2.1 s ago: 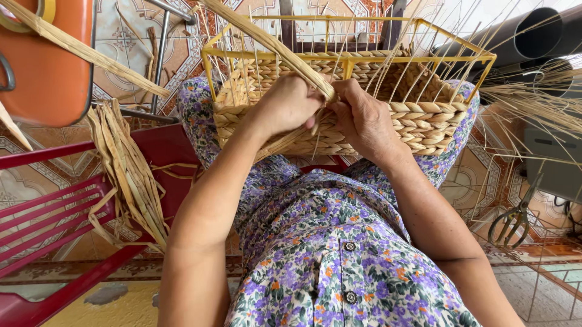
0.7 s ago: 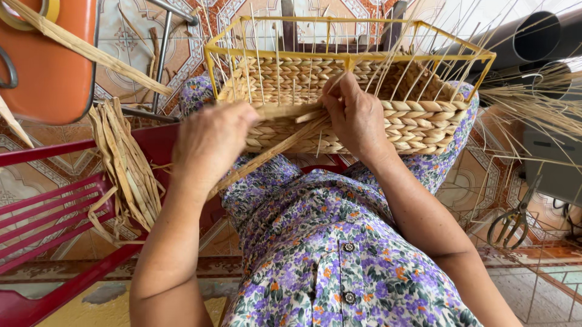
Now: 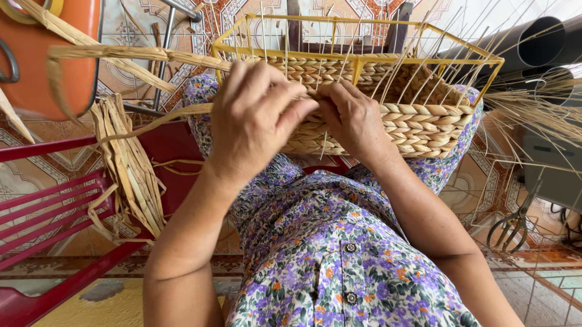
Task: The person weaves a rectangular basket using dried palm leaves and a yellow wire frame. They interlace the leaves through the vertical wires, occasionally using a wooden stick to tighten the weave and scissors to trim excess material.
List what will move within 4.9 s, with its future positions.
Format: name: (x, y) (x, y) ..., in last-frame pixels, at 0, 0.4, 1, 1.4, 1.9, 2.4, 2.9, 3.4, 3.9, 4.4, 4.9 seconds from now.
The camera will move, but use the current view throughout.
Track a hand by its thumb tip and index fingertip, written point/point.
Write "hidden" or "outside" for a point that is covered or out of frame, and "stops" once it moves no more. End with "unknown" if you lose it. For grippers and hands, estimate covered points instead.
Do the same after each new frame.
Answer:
woven basket with yellow wire frame: (355, 95) (357, 96) (356, 98) (357, 98) (358, 96) (356, 97) (355, 97) (334, 101) (341, 96) (354, 97) (354, 97)
dried palm leaf strand: (182, 112) (182, 112) (202, 147) (186, 160) (182, 165) (218, 76) (200, 91) (239, 113) (178, 111) (183, 109) (191, 113)
dried palm leaf strand: (168, 56) (319, 38) (302, 106) (303, 111) (170, 183) (233, 146) stops
left hand: (310, 106)/(297, 97) (321, 79)/(321, 84) (301, 110)/(299, 93) (298, 118)/(285, 108) (281, 122)/(285, 105) (302, 103)/(291, 107) (295, 109)/(287, 101) (221, 123)/(209, 119) (114, 114)/(111, 104) (148, 106)/(151, 100) (153, 114)/(153, 107)
right hand: (319, 102)/(321, 93) (336, 95)/(340, 86) (319, 105)/(315, 97) (318, 95)/(327, 89) (310, 117)/(310, 94) (312, 100)/(314, 92) (304, 98)/(301, 93) (282, 98)/(289, 92) (427, 110)/(421, 103) (461, 135)/(455, 129) (476, 133)/(472, 128)

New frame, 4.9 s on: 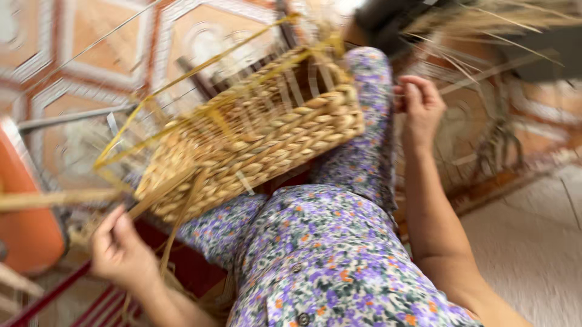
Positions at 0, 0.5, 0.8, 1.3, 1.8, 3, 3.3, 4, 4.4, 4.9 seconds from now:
dried palm leaf strand: (156, 195) (149, 185) (158, 192) (154, 196) stops
large metal scissors: (500, 136) (500, 136) (500, 136) (498, 134) hidden (252, 99) (240, 105) (502, 128) (508, 139) (480, 156)
thin wooden stick: hidden hidden hidden (205, 108) (210, 92) (207, 51) (187, 66) (121, 155) (130, 160) (195, 197)
left hand: (119, 218)/(118, 213) (106, 203)/(104, 195) (116, 189)/(115, 186) (191, 104)/(181, 99) (205, 69)/(191, 71) (216, 58)/(202, 64) (198, 57)/(193, 63) (116, 149)/(109, 145) (136, 157)/(128, 157) (199, 196)/(196, 190)
right hand: (410, 76)/(404, 73) (500, 108)/(509, 99) (504, 140)/(518, 133) (490, 131)/(511, 129) unknown

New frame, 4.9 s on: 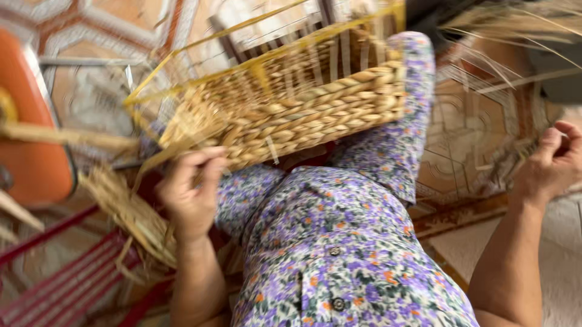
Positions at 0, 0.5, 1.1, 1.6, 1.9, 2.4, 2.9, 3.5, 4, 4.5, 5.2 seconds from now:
dried palm leaf strand: (173, 152) (173, 152) (170, 152) (172, 152) (178, 150) (128, 192) (173, 159) (155, 197) (155, 198) (147, 111) (217, 129)
dried palm leaf strand: (227, 145) (227, 145) (227, 145) (227, 145) (227, 145) (187, 143) (168, 83) (197, 151) (124, 230) (114, 153) (188, 154)
thin wooden stick: (214, 159) (288, 129) (278, 60) (251, 96) (249, 96) hidden hidden hidden hidden hidden hidden
left hand: (218, 159)/(216, 152) (285, 160)/(278, 152) (264, 123)/(250, 122) (263, 122)/(254, 127) (255, 133)/(243, 112) (212, 134)/(201, 131) (235, 101)/(239, 101) (213, 133)/(194, 132) (214, 130)/(208, 115) (223, 108)/(229, 112) (205, 141)/(188, 143)
right hand: (547, 127)/(550, 119) (293, 120)/(295, 121) (273, 35)/(276, 43) (246, 72)/(247, 73) (246, 76)/(246, 76) (237, 126)/(234, 111) (247, 98)/(244, 91) (244, 107)/(243, 100) (235, 108)/(234, 100) (235, 105)/(231, 97) (231, 110)/(229, 105)

